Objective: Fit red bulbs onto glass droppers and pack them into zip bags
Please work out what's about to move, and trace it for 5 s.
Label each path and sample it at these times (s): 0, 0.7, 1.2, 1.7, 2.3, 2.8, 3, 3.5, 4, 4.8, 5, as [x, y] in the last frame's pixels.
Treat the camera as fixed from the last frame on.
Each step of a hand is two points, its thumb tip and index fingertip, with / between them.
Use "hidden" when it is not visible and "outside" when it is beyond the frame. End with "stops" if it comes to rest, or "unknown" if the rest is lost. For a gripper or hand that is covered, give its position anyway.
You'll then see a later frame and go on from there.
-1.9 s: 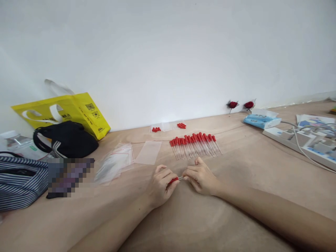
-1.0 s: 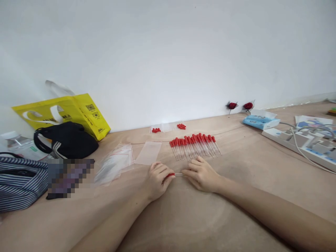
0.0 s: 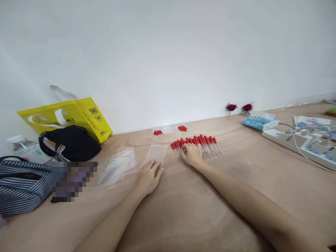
clear zip bag: [155, 155] [157, 160] [161, 177] [176, 179] [180, 179] [180, 178] [180, 178] [181, 179] [181, 179] [183, 180] [184, 181]
glass dropper with red bulb: hidden hidden hidden hidden hidden hidden hidden [205, 159] [194, 166] [181, 182] [181, 182]
left hand: [162, 168]/[161, 163] [159, 170]/[158, 163] [164, 193]/[169, 176] [179, 191]/[179, 171] [174, 190]/[176, 172] [174, 191]/[176, 174] [174, 190]/[177, 174] [173, 189]/[175, 171] [172, 191]/[172, 169] [175, 195]/[179, 176] [175, 195]/[178, 180]
right hand: [184, 150]/[183, 151] [196, 170]/[197, 171] [195, 169]/[194, 170] [197, 194]/[188, 190] [196, 178]/[193, 179] [194, 137]/[195, 137] [194, 134]/[195, 136] [212, 143]/[212, 149] [204, 158]/[203, 160] [196, 161]/[196, 164] [193, 141]/[192, 142]

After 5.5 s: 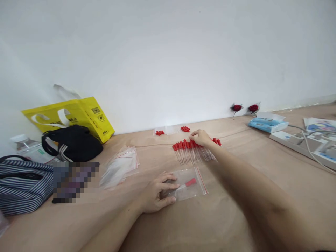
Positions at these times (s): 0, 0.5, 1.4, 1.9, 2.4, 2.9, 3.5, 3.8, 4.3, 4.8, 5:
glass dropper with red bulb: hidden [216, 159] [187, 185] [186, 190] stops
glass dropper with red bulb: hidden hidden hidden hidden [204, 143] [206, 163] [186, 182] [185, 182] [186, 185] stops
glass dropper with red bulb: hidden hidden hidden hidden hidden hidden hidden hidden [204, 147] [214, 156] [213, 160]
left hand: [176, 201]/[181, 188] [176, 198]/[181, 184] [175, 197]/[178, 174] [176, 198]/[181, 182] [176, 199]/[182, 182] [176, 198]/[179, 176] unknown
right hand: [190, 136]/[191, 138] [222, 142]/[221, 146] [192, 175]/[195, 180] [195, 140]/[195, 140] [205, 130]/[204, 135] [215, 150]/[214, 155] [193, 173]/[196, 175] [194, 170]/[196, 176] [199, 147]/[202, 150] [208, 150]/[212, 139] [211, 156]/[216, 145]

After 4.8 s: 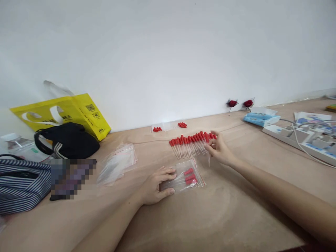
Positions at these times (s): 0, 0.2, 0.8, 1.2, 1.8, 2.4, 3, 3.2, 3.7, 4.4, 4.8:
glass dropper with red bulb: [209, 150] [208, 154] [209, 154] [195, 163] [184, 172] [182, 175] [182, 175] [182, 175] [182, 175] hidden hidden
glass dropper with red bulb: hidden hidden hidden hidden hidden hidden hidden [191, 137] [210, 152] [189, 167] [182, 172]
left hand: [173, 192]/[178, 178] [174, 191]/[179, 177] [175, 191]/[179, 176] [175, 191]/[179, 170] [175, 191]/[179, 171] [175, 191]/[180, 174] [175, 192]/[179, 175] [175, 193]/[180, 176] [175, 191]/[180, 175] [175, 190]/[178, 169] [175, 190]/[179, 169]
right hand: [203, 144]/[207, 134] [206, 150]/[211, 140] [211, 147]/[213, 147] [202, 155]/[201, 153] [194, 167]/[193, 167] [196, 156]/[198, 158] [194, 143]/[194, 138] [194, 142]/[194, 134] [208, 151]/[215, 138] [194, 163]/[194, 165] [189, 166]/[188, 168]

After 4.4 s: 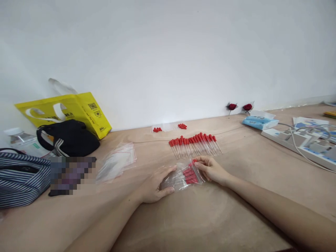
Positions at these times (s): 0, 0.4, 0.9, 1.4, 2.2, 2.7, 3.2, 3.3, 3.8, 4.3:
clear zip bag: [183, 176] [182, 177] [182, 176] [163, 180] [149, 153] stops
glass dropper with red bulb: [187, 167] [180, 172] hidden hidden hidden hidden hidden hidden hidden hidden
clear zip bag: hidden hidden hidden hidden [122, 156] [140, 154] [178, 171] [178, 172] [177, 172] [183, 172]
left hand: [173, 190]/[177, 169] [173, 190]/[177, 169] [174, 186]/[180, 176] [171, 199]/[177, 183] [133, 156]/[127, 151] [143, 158]/[145, 152] [188, 187]/[186, 170] [188, 186]/[185, 170] [181, 179]/[181, 163] [179, 185]/[178, 166]
right hand: [193, 163]/[193, 166] [187, 166]/[186, 169] [195, 163]/[195, 164] [194, 165]/[194, 166] [193, 167]/[193, 168] [192, 166]/[194, 167] [194, 165]/[198, 169] [194, 168]/[197, 172] [193, 184]/[193, 185] [199, 179]/[205, 178]

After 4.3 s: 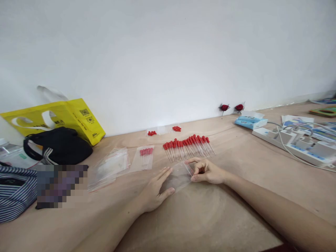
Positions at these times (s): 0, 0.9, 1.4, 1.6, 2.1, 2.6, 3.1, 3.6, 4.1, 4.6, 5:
clear zip bag: [177, 176] [181, 179] stops
glass dropper with red bulb: hidden hidden hidden [203, 153] [194, 162] [180, 179] [178, 185] stops
glass dropper with red bulb: hidden hidden hidden hidden hidden hidden hidden hidden [202, 157] [185, 173] [178, 181]
left hand: [173, 190]/[172, 170] [173, 190]/[173, 174] [172, 190]/[173, 176] [171, 187]/[174, 176] [170, 193]/[174, 175] [171, 196]/[175, 174] [171, 197]/[176, 180] [166, 195]/[175, 184] [168, 198]/[175, 184] [170, 197]/[176, 178] [170, 197]/[176, 182]
right hand: [192, 183]/[198, 181] [180, 150]/[180, 143] unknown

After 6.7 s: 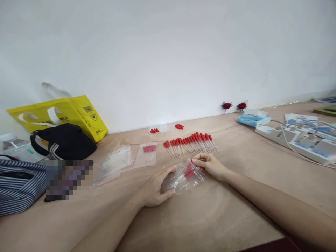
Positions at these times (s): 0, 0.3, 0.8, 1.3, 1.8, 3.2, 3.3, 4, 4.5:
glass dropper with red bulb: [186, 168] [180, 172] [183, 174] stops
glass dropper with red bulb: hidden hidden hidden hidden [183, 141] [201, 157] [201, 159] [188, 171] [183, 172]
left hand: [173, 193]/[177, 168] [173, 192]/[176, 169] [174, 192]/[178, 173] stops
right hand: [192, 161]/[194, 163] [190, 168]/[186, 164] [193, 168]/[191, 167] [188, 148]/[188, 149] [184, 144]/[185, 145] [205, 149]/[206, 153] [204, 150]/[206, 154] [195, 165]/[196, 166] [204, 148]/[204, 149]

